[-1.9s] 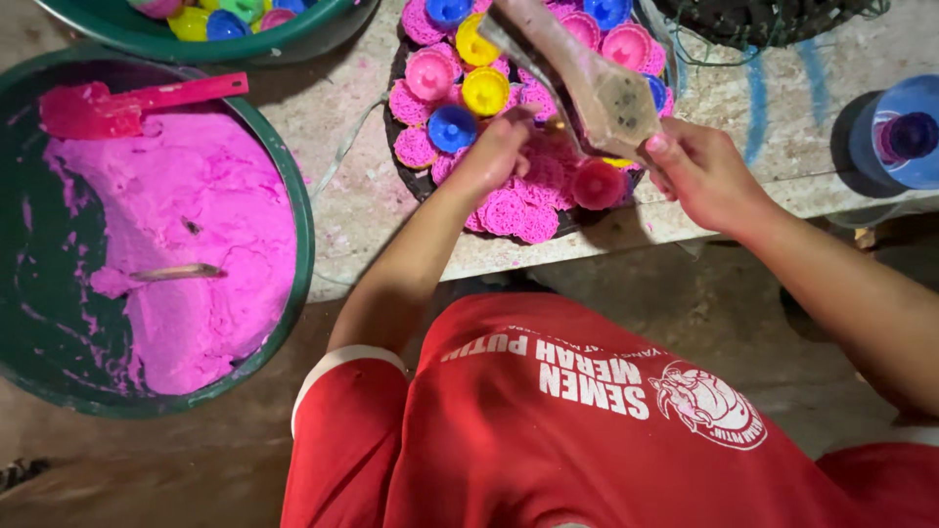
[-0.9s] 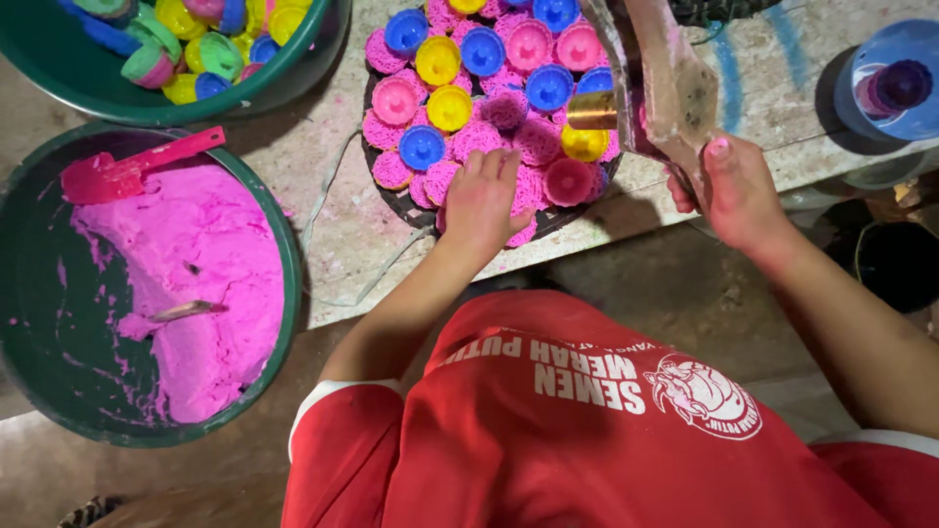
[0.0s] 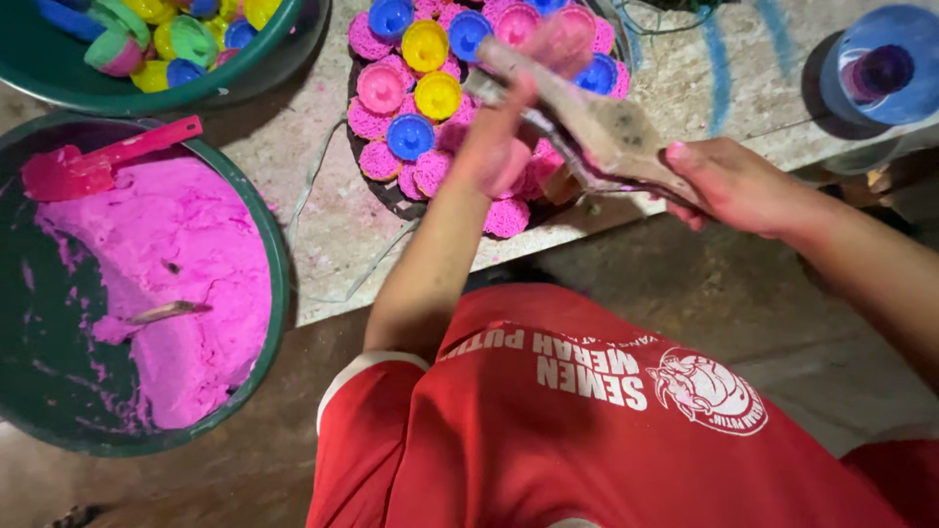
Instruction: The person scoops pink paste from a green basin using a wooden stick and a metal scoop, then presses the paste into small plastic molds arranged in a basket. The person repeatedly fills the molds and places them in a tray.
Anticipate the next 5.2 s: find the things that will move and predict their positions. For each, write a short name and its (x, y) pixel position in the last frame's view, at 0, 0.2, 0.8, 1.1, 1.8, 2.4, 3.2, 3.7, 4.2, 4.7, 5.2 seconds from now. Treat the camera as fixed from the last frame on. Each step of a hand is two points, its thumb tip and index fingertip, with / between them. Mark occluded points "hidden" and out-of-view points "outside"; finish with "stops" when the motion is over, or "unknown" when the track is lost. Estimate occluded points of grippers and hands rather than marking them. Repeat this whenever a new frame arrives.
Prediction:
wooden dough press with brass nozzle: (602, 141) (720, 70) (736, 104) (623, 146) (586, 128) (595, 128) (715, 151) (744, 177) (746, 173) (762, 165) (567, 379)
left hand: (555, 127)/(560, 80) (575, 205)/(576, 138) (549, 193)/(574, 147) (543, 75)/(549, 60) (482, 43)/(495, 72) (497, 48)/(517, 67) (540, 193)/(563, 164) (541, 221)/(567, 190) (567, 200)/(573, 185) (542, 177)/(540, 162) (577, 374)/(599, 341)
right hand: (683, 150)/(679, 204) (777, 102)/(734, 159) (807, 142)/(716, 174) (697, 147)/(684, 210) (629, 139)/(642, 161) (650, 136)/(662, 165) (752, 193)/(697, 204) (774, 218)/(715, 220) (775, 213)/(715, 218) (782, 215)/(726, 211) (632, 369)/(615, 286)

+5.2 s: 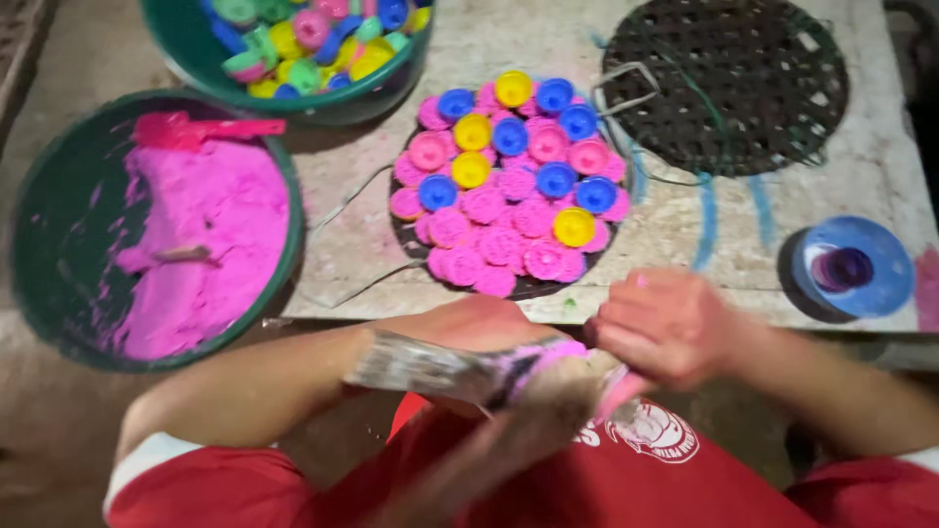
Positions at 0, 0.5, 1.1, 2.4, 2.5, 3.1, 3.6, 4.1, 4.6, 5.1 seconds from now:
wooden dough press with brass nozzle: (536, 384) (351, 397) (214, 301) (47, 319) (49, 315) (61, 316) (82, 306) (78, 297) (62, 299) outside
flat wooden stick: (179, 255) (179, 255) (179, 255) (179, 267) (160, 269) (187, 294) (103, 250) (92, 277) (55, 289) outside
left hand: (544, 380)/(572, 363) (276, 376)/(278, 347) (218, 360)/(225, 339) (107, 330)/(104, 329) (109, 321)/(103, 320) (123, 312)/(99, 307) (106, 321)/(48, 283) (101, 311)/(62, 277) (71, 310)/(22, 279) outside
right hand: (591, 396)/(600, 325) (415, 414)/(446, 373) (147, 291)/(94, 277) (243, 260)/(221, 231) (224, 257)/(178, 236) (238, 304)/(226, 288) (143, 242)/(148, 235) (147, 271)/(119, 250) (104, 282)/(89, 264) (74, 276)/outside

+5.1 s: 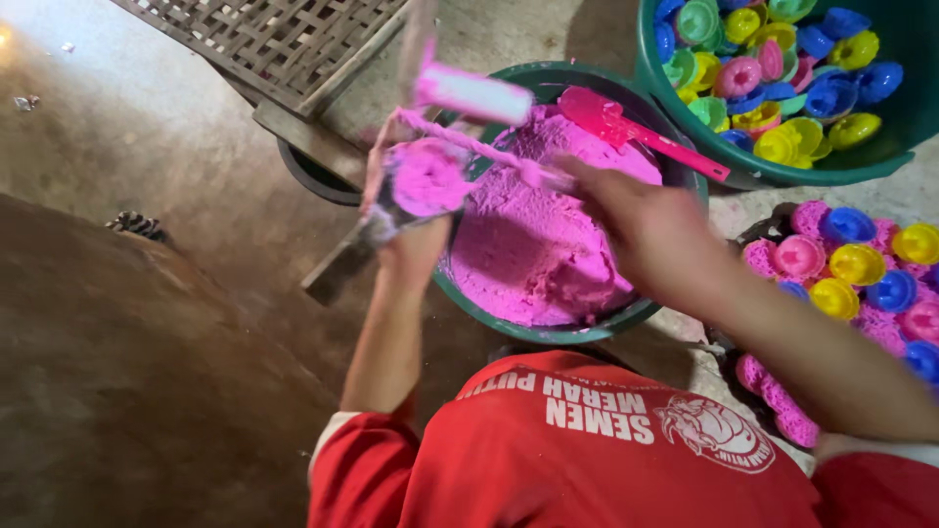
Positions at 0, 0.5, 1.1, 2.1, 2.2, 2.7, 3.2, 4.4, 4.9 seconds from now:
wooden dough press with brass nozzle: (423, 154) (451, 140) (573, 218) outside outside outside outside outside outside
flat wooden stick: (521, 166) (537, 190) hidden (621, 305) stops
left hand: (446, 166)/(418, 133) (474, 163)/(451, 128) (554, 258)/(577, 230) outside outside outside outside outside outside
right hand: (600, 225)/(568, 169) (567, 236)/(554, 190) (721, 229)/(753, 121) outside outside outside outside outside outside

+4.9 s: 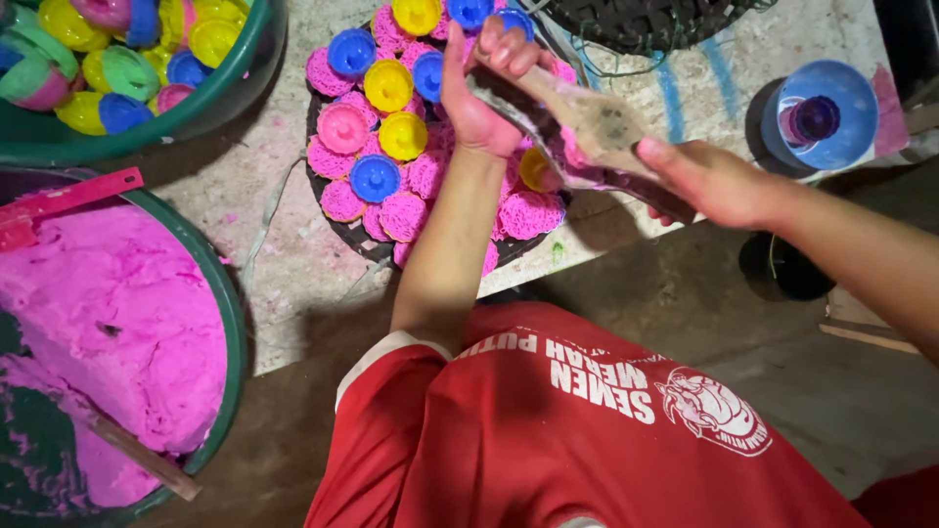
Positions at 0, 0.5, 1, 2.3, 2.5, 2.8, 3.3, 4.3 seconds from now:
wooden dough press with brass nozzle: (599, 135) (569, 122) (571, 117) (606, 95) (638, 90) (667, 87) (533, 112) (516, 58)
left hand: (452, 25)/(486, 52) (432, 14)/(458, 45) (441, 7)/(462, 36) (511, 136)/(523, 115) (491, 184)/(504, 154) (500, 182)/(512, 148) (435, 8)/(460, 11) (440, 22)/(465, 41)
right hand: (650, 142)/(650, 205) (606, 139)/(619, 179) (610, 128)/(622, 165) (656, 120)/(644, 163) (687, 117)/(654, 162) (723, 125)/(661, 158) (591, 100)/(595, 167) (564, 63)/(571, 96)

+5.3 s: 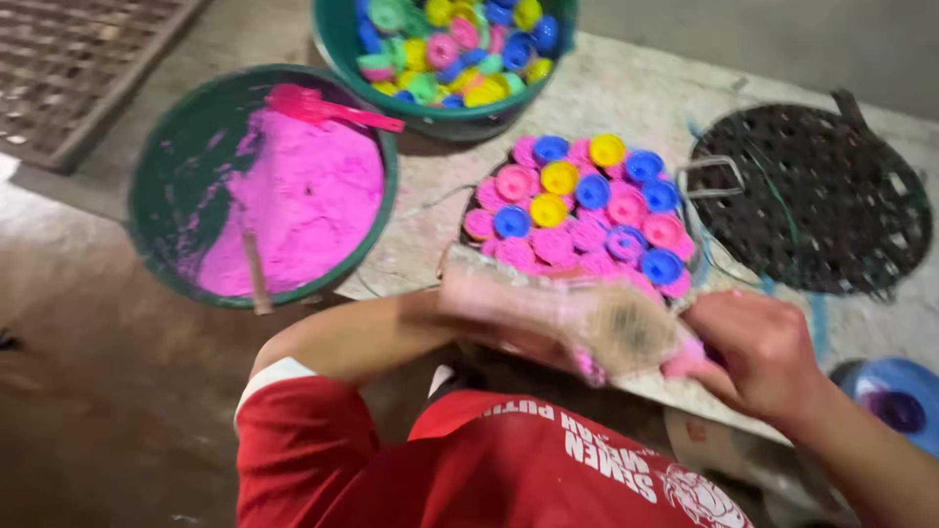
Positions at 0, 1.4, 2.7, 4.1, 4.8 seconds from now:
wooden dough press with brass nozzle: (609, 326) (35, 189) (110, 188) (83, 159) (114, 166)
flat wooden stick: (255, 270) (303, 292) (245, 174) (186, 150) (192, 171)
left hand: (568, 329)/(585, 298) (98, 215)/(49, 191) (132, 205)/(82, 140) (119, 187)/(119, 163) (134, 188)/(125, 141)
right hand: (658, 361)/(677, 308) (255, 258)/(265, 249) (233, 177)/(233, 174) (209, 167)/(201, 143) (199, 177)/(187, 151)

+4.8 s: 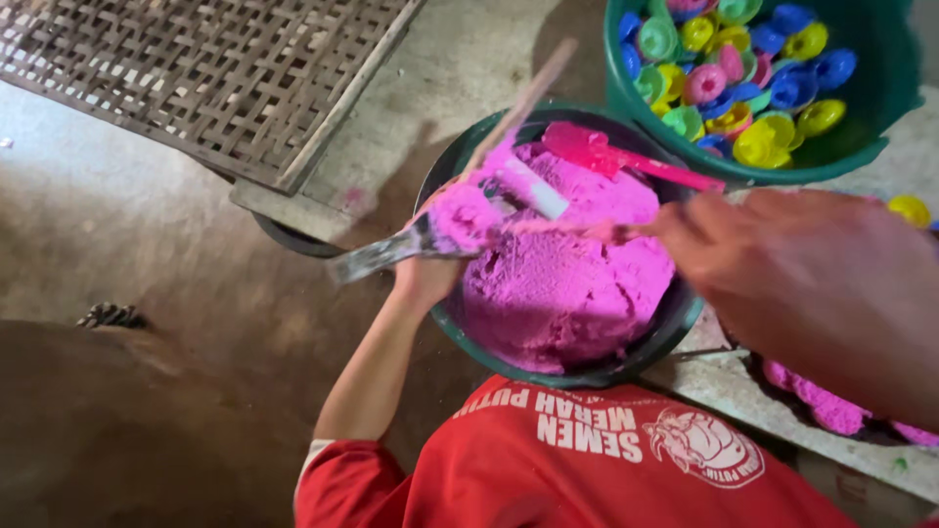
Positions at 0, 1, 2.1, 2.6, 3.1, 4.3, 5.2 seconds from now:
wooden dough press with brass nozzle: (472, 202) (472, 208) (438, 163) (447, 158) (429, 148) (494, 155) (798, 362)
flat wooden stick: (609, 230) (584, 248) (506, 214) (527, 228) (538, 239) (572, 171) (703, 272)
left hand: (490, 227)/(483, 177) (485, 219)/(467, 172) (456, 174)/(421, 134) (466, 174)/(447, 129) (448, 189)/(425, 144) (527, 210)/(505, 145) (764, 393)/(772, 358)
right hand: (685, 256)/(653, 221) (643, 262)/(629, 236) (539, 250)/(515, 195) (554, 254)/(546, 215) (588, 248)/(574, 214) (571, 188)/(565, 167) outside

